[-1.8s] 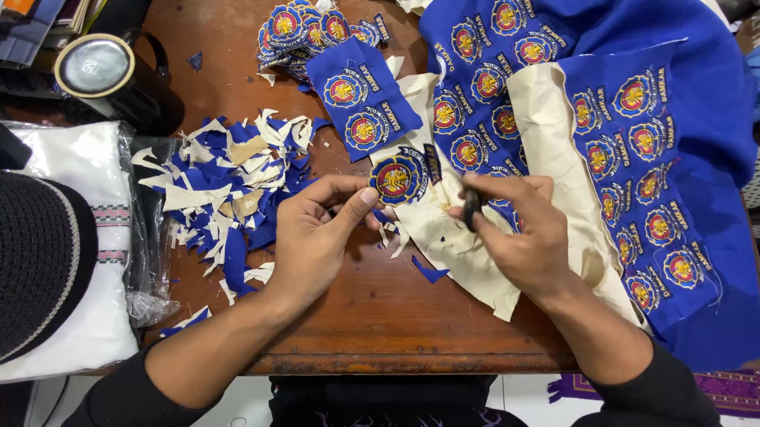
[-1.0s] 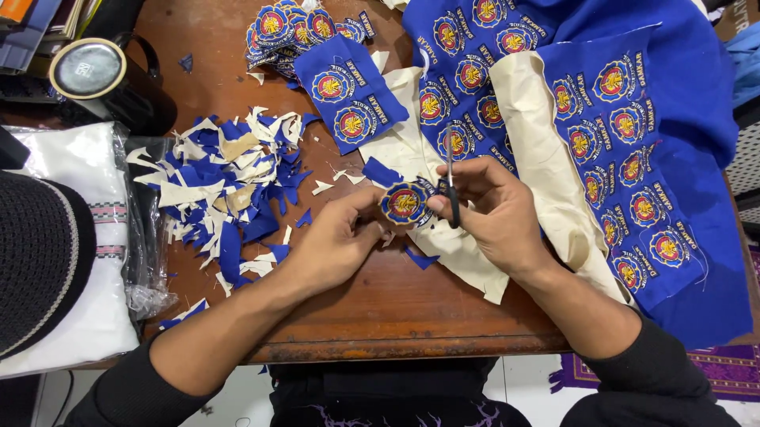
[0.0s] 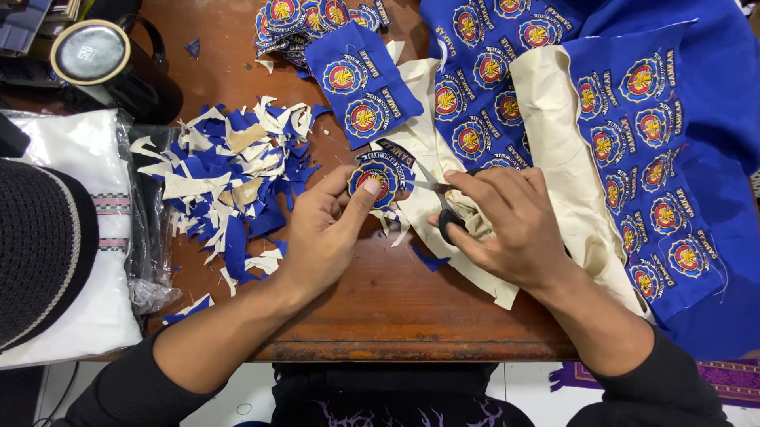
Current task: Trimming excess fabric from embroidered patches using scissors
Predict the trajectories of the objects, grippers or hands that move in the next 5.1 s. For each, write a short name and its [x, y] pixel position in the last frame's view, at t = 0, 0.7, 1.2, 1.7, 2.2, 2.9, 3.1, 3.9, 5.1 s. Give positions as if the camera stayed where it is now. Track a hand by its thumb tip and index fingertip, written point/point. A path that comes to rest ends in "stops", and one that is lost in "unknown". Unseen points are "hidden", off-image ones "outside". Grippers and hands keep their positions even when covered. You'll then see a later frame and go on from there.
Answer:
cut-out embroidered patch: [380, 178] [386, 190] [385, 187] [383, 186] [385, 195] [390, 200] [393, 206] [390, 202] [390, 199]
left hand: [372, 182]/[386, 177] [387, 192]/[401, 194] [383, 187]/[398, 186] [392, 196]/[400, 183] [399, 207]/[393, 190] [379, 212]/[389, 207] [386, 217]/[391, 231] [385, 212]/[394, 225] [387, 210]/[399, 207]
right hand: [443, 216]/[443, 172] [445, 201]/[431, 178] [437, 216]/[427, 193] [439, 209]/[430, 175] [434, 215]/[422, 183] [455, 210]/[437, 189] [458, 212]/[438, 186] [456, 221]/[433, 193] [442, 203]/[434, 185]

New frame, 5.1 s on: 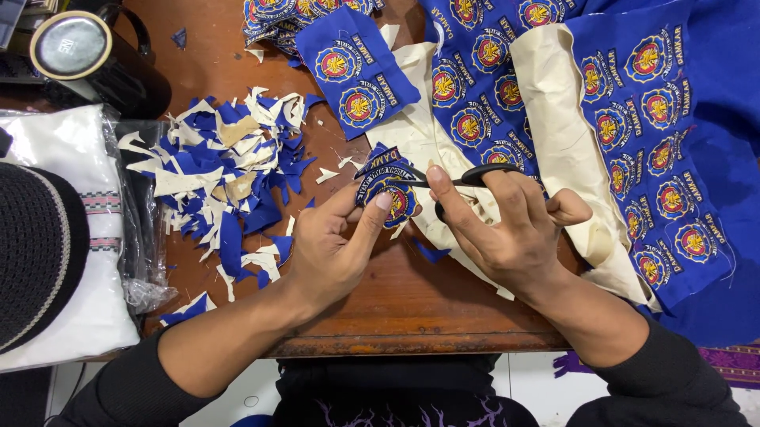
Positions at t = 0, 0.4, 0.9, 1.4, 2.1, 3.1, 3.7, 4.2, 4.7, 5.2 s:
black-handled scissors: [442, 184] [432, 187] [428, 181] [429, 180] [434, 187] [431, 188] [431, 188] [433, 193] [432, 196] [436, 191]
cut-out embroidered patch: [387, 190] [388, 192] [384, 187] [380, 192] [381, 190] [373, 177] [380, 179] [373, 189] [380, 194] [370, 188]
left hand: [385, 202]/[397, 199] [387, 201]/[399, 201] [389, 191]/[401, 212] [389, 195]/[405, 214] [378, 200]/[394, 213] [353, 185]/[381, 197] [387, 201]/[376, 165] [383, 200]/[371, 158] [386, 198]/[387, 176] [372, 186]/[372, 178]
right hand: [442, 192]/[433, 174] [429, 198]/[427, 172] [424, 204]/[435, 161] [440, 204]/[425, 170] [451, 197]/[423, 176] [443, 190]/[417, 178] [443, 192]/[416, 176] [447, 196]/[421, 182] [446, 197]/[420, 185] [449, 192]/[422, 179]

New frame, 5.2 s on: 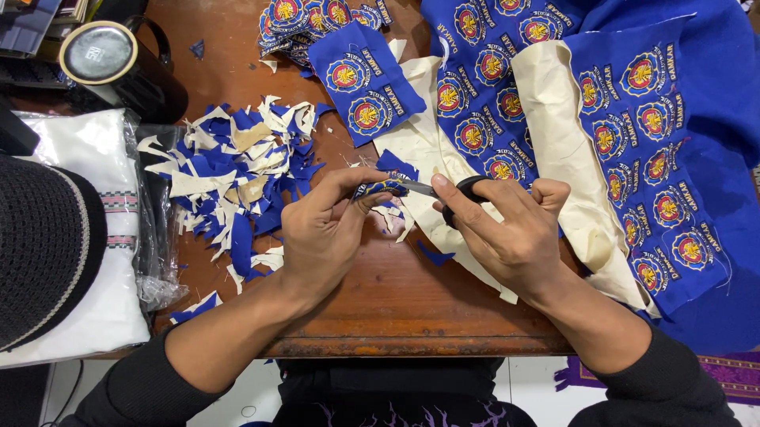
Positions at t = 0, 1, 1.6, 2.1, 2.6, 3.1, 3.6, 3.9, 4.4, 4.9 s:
black-handled scissors: [442, 192] [443, 191] [441, 191] [442, 192] [439, 192] [439, 205] [455, 186] [445, 197] [482, 173] [460, 154]
cut-out embroidered patch: [380, 189] [390, 189] [391, 192] [390, 192] [390, 194] [391, 189] [391, 195] [383, 209] [394, 194] [411, 215]
left hand: [381, 187]/[382, 179] [392, 195]/[387, 173] [398, 197]/[393, 172] [397, 196]/[394, 173] [396, 197]/[393, 175] [396, 194]/[393, 172] [393, 196]/[396, 178] [377, 189]/[390, 178] [398, 208]/[366, 159] [408, 216]/[416, 192]
right hand: [454, 194]/[430, 180] [456, 194]/[434, 180] [464, 191]/[432, 182] [462, 191]/[431, 184] [456, 195]/[430, 183] [460, 207]/[434, 198] [452, 205]/[471, 160] [443, 218]/[454, 167] [479, 184]/[489, 192] [470, 192]/[454, 197]

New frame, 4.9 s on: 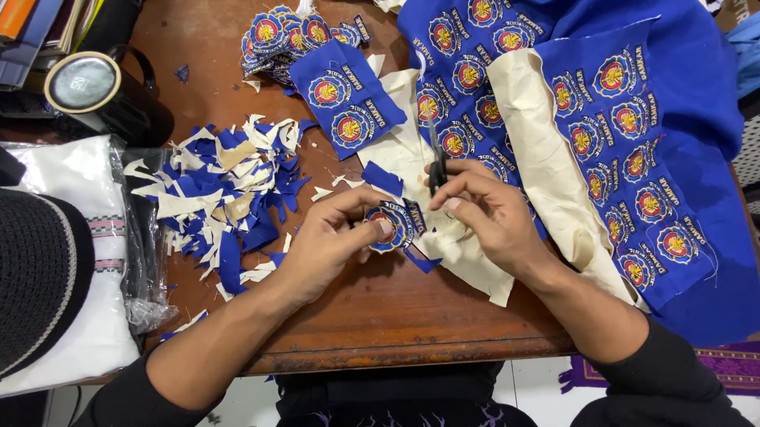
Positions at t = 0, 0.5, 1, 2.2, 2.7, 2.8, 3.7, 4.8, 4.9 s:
black-handled scissors: [436, 164] [416, 183] [427, 186] [439, 177] [437, 176] [436, 176] [418, 213] [408, 230] [408, 229]
cut-out embroidered patch: [392, 225] [399, 222] [382, 210] [382, 244] [374, 239] [373, 239] [363, 205] stops
left hand: [388, 227]/[396, 203] [404, 226]/[402, 202] [375, 196]/[377, 206] [398, 224]/[401, 222] [388, 210]/[392, 209] [386, 209]/[390, 208] [353, 201]/[365, 209] [350, 216]/[354, 227] [352, 216]/[352, 227]
right hand: [448, 200]/[434, 206] [417, 231]/[427, 232] [441, 194]/[428, 225] [453, 185]/[440, 215] [450, 187]/[438, 213] [448, 187]/[437, 212] [414, 263]/[416, 186] [417, 250]/[407, 216] [416, 249]/[405, 215]

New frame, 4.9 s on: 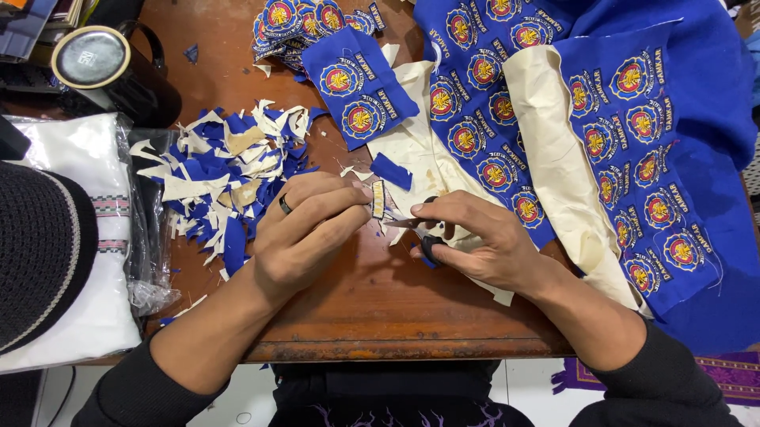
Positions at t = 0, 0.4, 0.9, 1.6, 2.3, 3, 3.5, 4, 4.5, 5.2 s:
black-handled scissors: [418, 224] [420, 222] [424, 236] [440, 194] [438, 211] [427, 210] [425, 213] [425, 214] [425, 222] [423, 223]
cut-out embroidered patch: [374, 198] [376, 200] [380, 201] [386, 237] [379, 227] [365, 226] [371, 240] [371, 239] [373, 251] [373, 248]
left hand: [366, 208]/[365, 219] [368, 210]/[370, 221] [366, 206]/[376, 216] [406, 220]/[385, 196] [394, 206]/[374, 189] [382, 193]/[384, 184] [396, 216]/[400, 206] [395, 210]/[399, 203] [402, 228]/[403, 233] [400, 229]/[403, 236]
right hand: [425, 244]/[415, 209] [424, 235]/[415, 205] [430, 240]/[419, 220] [425, 227]/[437, 182] [424, 239]/[435, 194] [423, 238]/[429, 185] [425, 232]/[426, 190] [429, 229]/[424, 195] [429, 226]/[420, 198] [426, 229]/[418, 204]

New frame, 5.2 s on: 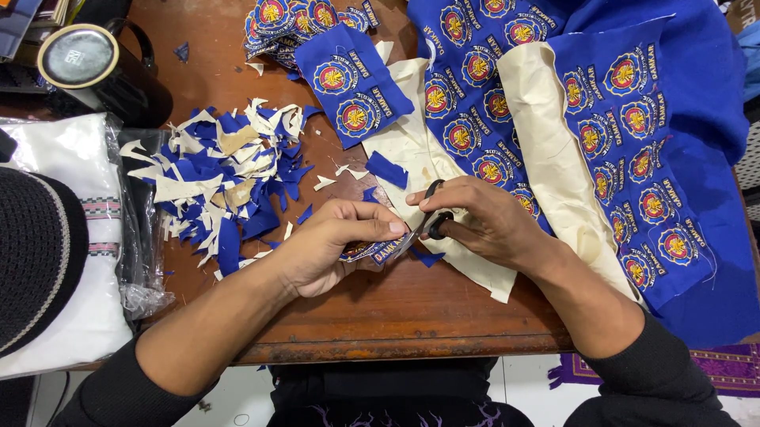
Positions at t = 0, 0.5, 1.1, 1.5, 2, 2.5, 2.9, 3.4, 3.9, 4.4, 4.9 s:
black-handled scissors: [423, 222] [422, 227] [425, 211] [449, 190] [447, 184] [464, 168] [458, 171] [459, 149] [457, 147] [509, 146] [524, 154]
cut-out embroidered patch: [373, 248] [373, 247] [389, 236] [402, 202] [400, 212] [356, 176] [299, 71] [264, 29] outside stops
small blue fabric piece with two emblems: [351, 87] [351, 87] [351, 87] [351, 87] [351, 87] [351, 87] [351, 87] [351, 87] [365, 89] [430, 157] [450, 161]
left hand: [400, 228]/[403, 235] [400, 228]/[405, 234] [407, 225]/[399, 172] [398, 211]/[386, 171] [383, 194]/[393, 182] [333, 158]/[333, 140] [287, 46]/[298, 37] [335, 41]/outside [345, 46]/[328, 17] [475, 118]/[480, 91] [471, 143]/[454, 129]
right hand: [426, 227]/[418, 202] [429, 224]/[420, 205] [415, 241]/[416, 191] [429, 217]/[439, 173] [426, 215]/[438, 171] [454, 188]/[464, 170] [455, 189]/[467, 177] [458, 162]/[466, 157] [458, 162]/[467, 158] [485, 166]/[512, 132] [492, 142]/[519, 131]

